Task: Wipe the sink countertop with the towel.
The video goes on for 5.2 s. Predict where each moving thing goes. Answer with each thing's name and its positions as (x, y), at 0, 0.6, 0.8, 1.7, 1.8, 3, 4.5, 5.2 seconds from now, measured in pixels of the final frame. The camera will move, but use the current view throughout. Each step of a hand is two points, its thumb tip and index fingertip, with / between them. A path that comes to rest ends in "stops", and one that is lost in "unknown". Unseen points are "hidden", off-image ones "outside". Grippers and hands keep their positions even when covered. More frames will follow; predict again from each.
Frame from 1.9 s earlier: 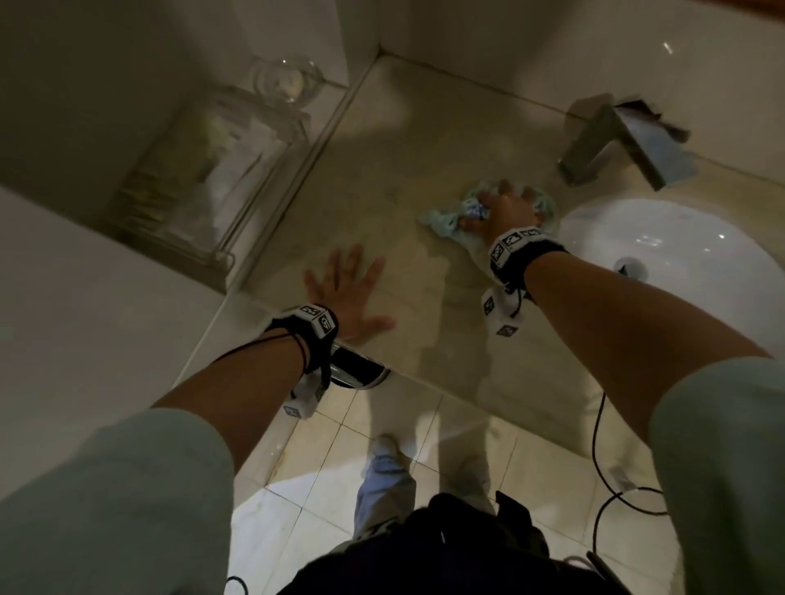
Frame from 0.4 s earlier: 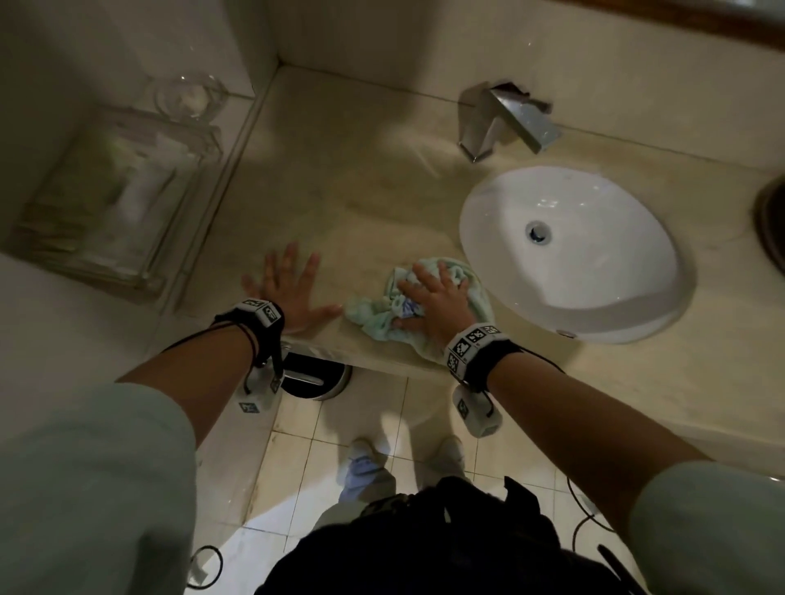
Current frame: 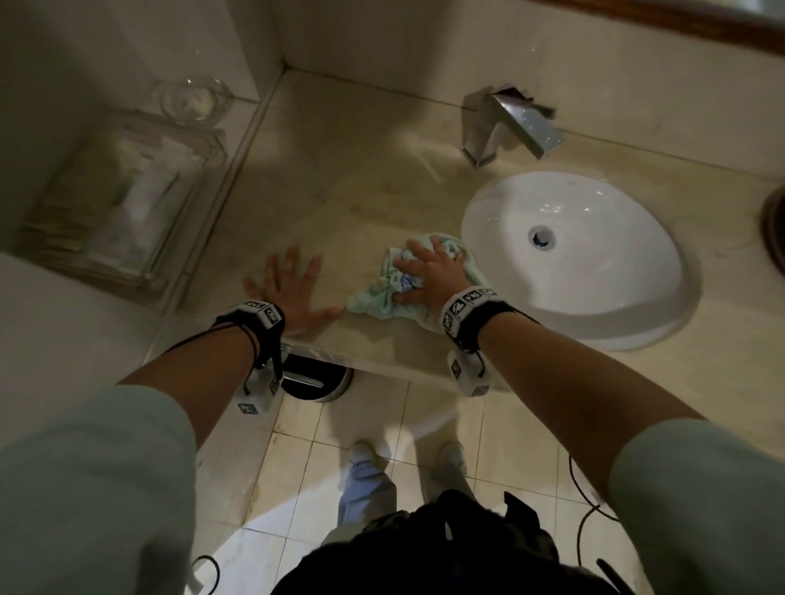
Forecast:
light green towel: (415, 282) (469, 327) (524, 349) (606, 371) (604, 369) (359, 299) (339, 277) (427, 294)
left hand: (343, 313)/(317, 257) (344, 311)/(319, 258) (349, 298)/(320, 262) (413, 337)/(388, 287) (400, 342)/(370, 291) (236, 303)/(228, 292) (252, 291)/(244, 285) (322, 303)/(256, 251)
right hand: (395, 297)/(394, 258) (449, 338)/(459, 302) (504, 357)/(521, 322) (576, 370)/(601, 349) (571, 362)/(592, 351) (338, 324)/(339, 288) (321, 301)/(312, 266) (409, 318)/(409, 257)

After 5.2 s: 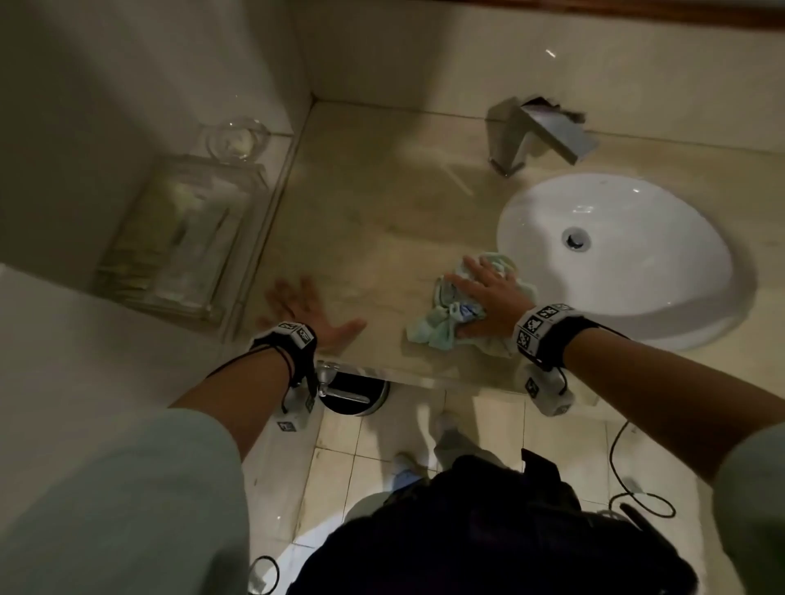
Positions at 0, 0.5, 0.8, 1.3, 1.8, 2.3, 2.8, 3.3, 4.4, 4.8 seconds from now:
light green towel: (469, 307) (409, 266) (349, 232) (312, 215) (343, 231) (424, 290) (433, 288) (432, 199) (465, 281) (456, 249)
right hand: (453, 332)/(447, 271) (394, 292)/(396, 232) (328, 257)/(337, 201) (289, 234)/(307, 184) (334, 258)/(336, 205) (411, 315)/(417, 258) (416, 309)/(433, 250) (405, 215)/(440, 171) (445, 299)/(483, 252) (432, 266)/(466, 225)

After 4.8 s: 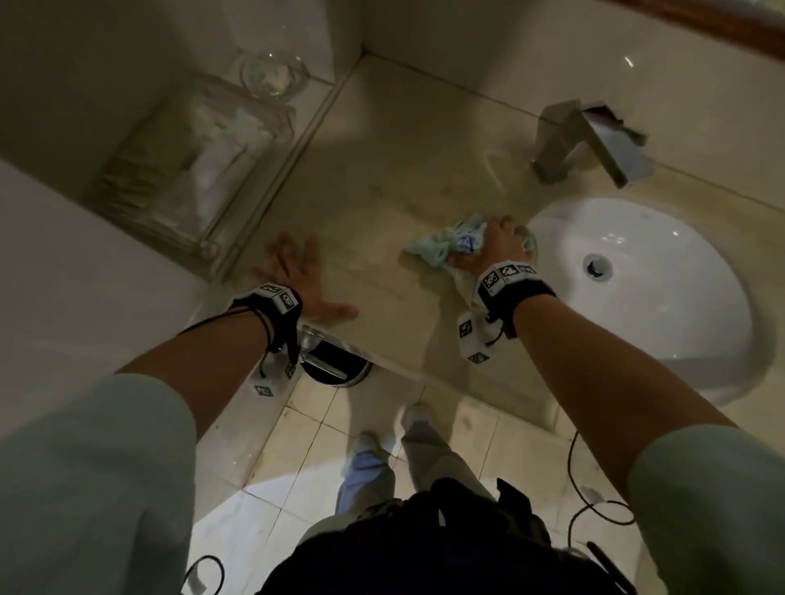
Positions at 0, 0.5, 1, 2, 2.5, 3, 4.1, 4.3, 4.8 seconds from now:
light green towel: (473, 247) (465, 185) (427, 223) (370, 195) (342, 182) (326, 182) (375, 203) (404, 223) (438, 275)
right hand: (444, 258)/(490, 224) (438, 192)/(476, 173) (399, 229)/(441, 194) unknown

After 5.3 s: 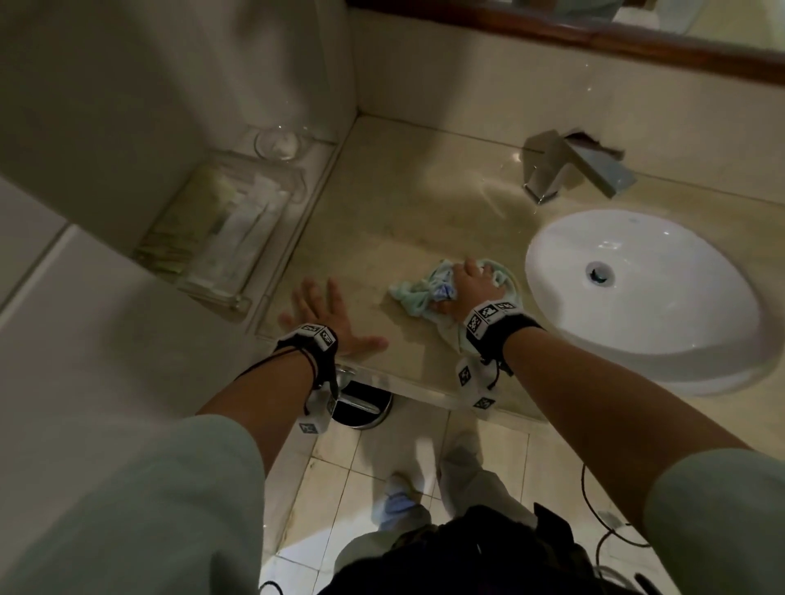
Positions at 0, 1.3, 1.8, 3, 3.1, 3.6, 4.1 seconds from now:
light green towel: (455, 292) (452, 256) (451, 236) (450, 200) (441, 217) (431, 173) (422, 146)
left hand: (392, 344)/(328, 281) (404, 291)/(356, 243) (399, 286)/(366, 224) stops
right hand: (433, 303)/(457, 263) (429, 273)/(446, 227) (432, 241)/(452, 204) (429, 213)/(451, 173) (420, 231)/(439, 196) (419, 173)/(434, 148) (402, 150)/(413, 130)

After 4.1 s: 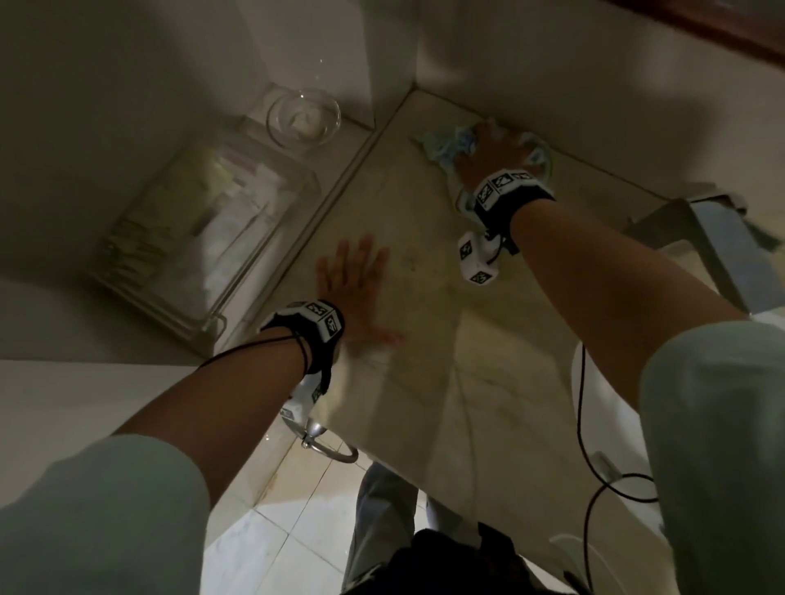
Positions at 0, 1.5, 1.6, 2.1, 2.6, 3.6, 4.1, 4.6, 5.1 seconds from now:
light green towel: (482, 156) (437, 145) (430, 155) (399, 239) (489, 322) (516, 185) (458, 200) (494, 271) (494, 329)
left hand: (406, 340)/(385, 249) (406, 343)/(382, 247) (405, 344)/(381, 248) (366, 323)/(317, 249) (409, 327)/(365, 239) (412, 322)/(390, 228) (414, 319)/(389, 230) (415, 321)/(391, 231) (412, 324)/(390, 239)
right hand: (453, 160)/(477, 128) (414, 155)/(417, 115) (409, 168)/(408, 128) (379, 251)/(375, 220) (477, 334)/(467, 301) (508, 193)/(516, 154) (433, 202)/(439, 176) (475, 276)/(479, 245) (476, 338)/(486, 304)

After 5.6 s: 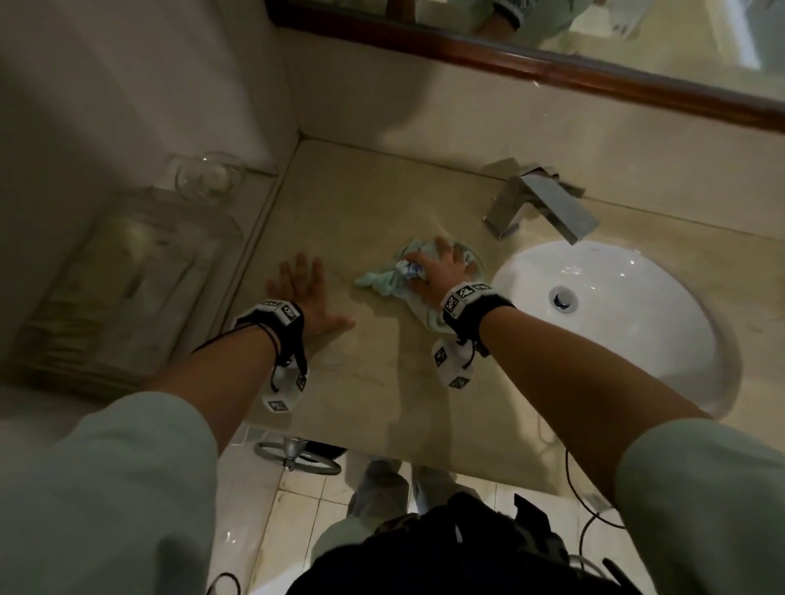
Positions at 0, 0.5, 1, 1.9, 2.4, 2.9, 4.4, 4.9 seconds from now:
light green towel: (421, 276) (426, 210) (409, 206) (410, 351) (456, 394) (429, 338) (311, 343) (382, 386)
left hand: (356, 324)/(316, 261) (356, 323)/(317, 260) (350, 318)/(305, 255) (367, 398)/(312, 320) (392, 430)/(334, 356) (362, 407)/(327, 325) (264, 357)/(233, 320) (322, 383)/(292, 349)
right hand: (407, 280)/(408, 257) (407, 207)/(421, 188) (393, 218)/(407, 198) (400, 384)/(380, 346) (445, 429)/(427, 388) (418, 358)/(408, 321) (264, 390)/(267, 338) (354, 425)/(349, 380)

